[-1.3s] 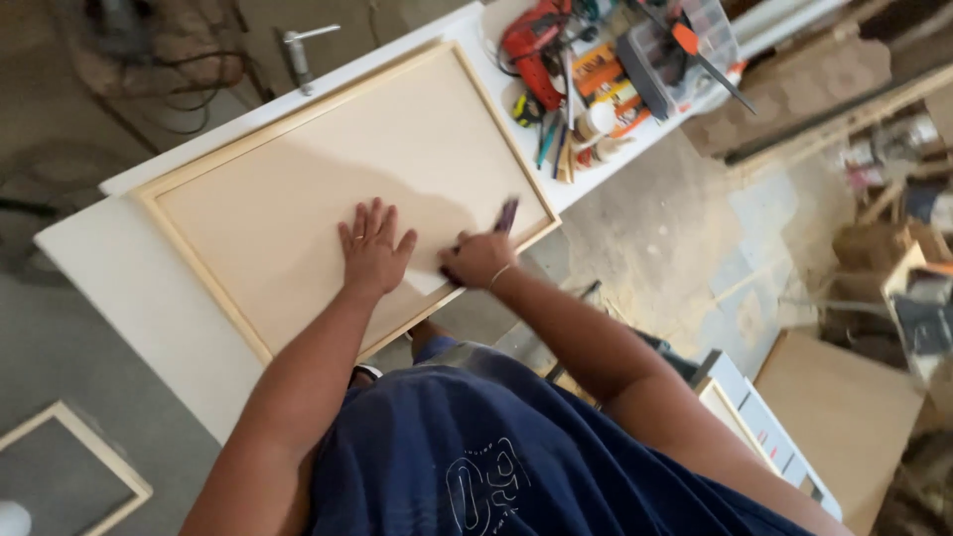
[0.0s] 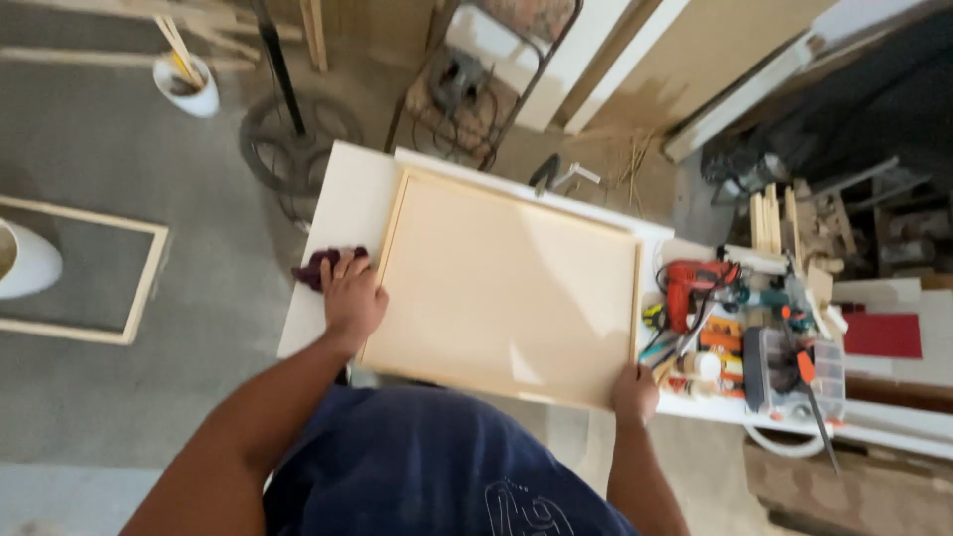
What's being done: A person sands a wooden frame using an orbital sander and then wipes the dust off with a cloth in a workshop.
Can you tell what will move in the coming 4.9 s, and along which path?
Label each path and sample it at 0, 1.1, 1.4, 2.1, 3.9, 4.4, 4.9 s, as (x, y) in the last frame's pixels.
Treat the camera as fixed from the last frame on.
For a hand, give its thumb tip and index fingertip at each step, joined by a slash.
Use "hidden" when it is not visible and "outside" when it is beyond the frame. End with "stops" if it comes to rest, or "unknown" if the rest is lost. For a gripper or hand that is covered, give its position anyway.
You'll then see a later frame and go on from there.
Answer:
dark purple cloth: (325, 268) (339, 274) (332, 285) (297, 289) stops
wood-framed beige panel: (506, 287) (481, 289) stops
open rectangular wooden frame: (67, 271) (67, 271) (67, 271) (67, 271) (55, 278) (28, 277) outside
open rectangular wooden frame: (67, 274) (67, 274) (67, 274) (67, 274) (58, 279) (32, 279) outside
left hand: (381, 289)/(377, 278) (347, 287)/(343, 274) (340, 298)/(324, 265) outside unknown
right hand: (630, 364)/(634, 366) (535, 365)/(537, 352) (445, 359)/(445, 350) (192, 422)/(235, 420) (148, 236)/(158, 221) (125, 234)/(133, 228) outside

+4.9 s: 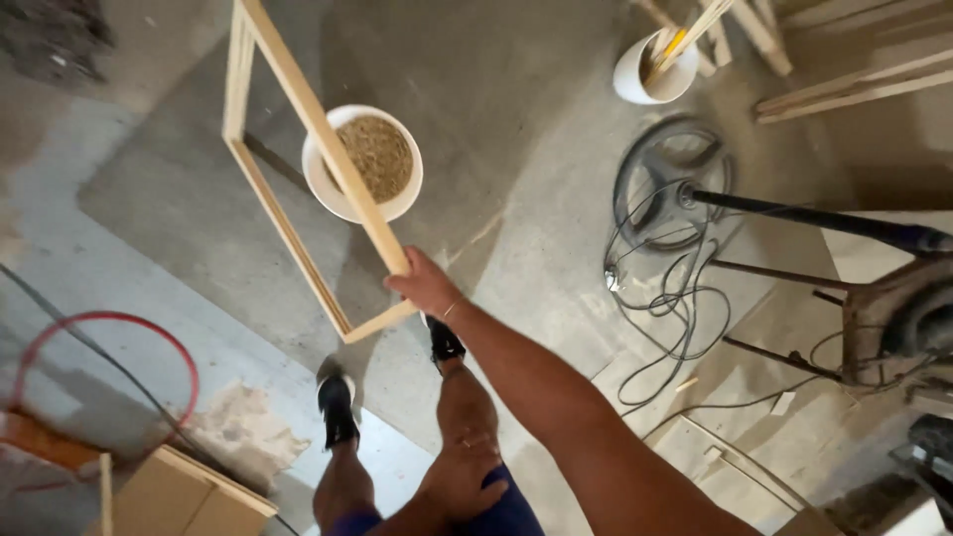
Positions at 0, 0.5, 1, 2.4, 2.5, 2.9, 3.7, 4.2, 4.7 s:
open rectangular wooden frame: (320, 171) (247, 473) outside outside outside outside outside outside outside
open rectangular wooden frame: (323, 176) (263, 416) outside outside outside outside outside hidden hidden
left hand: (446, 499)/(439, 446) (225, 475)/(242, 437) outside outside outside outside outside outside outside
right hand: (393, 281)/(403, 270) outside outside outside outside outside outside outside outside

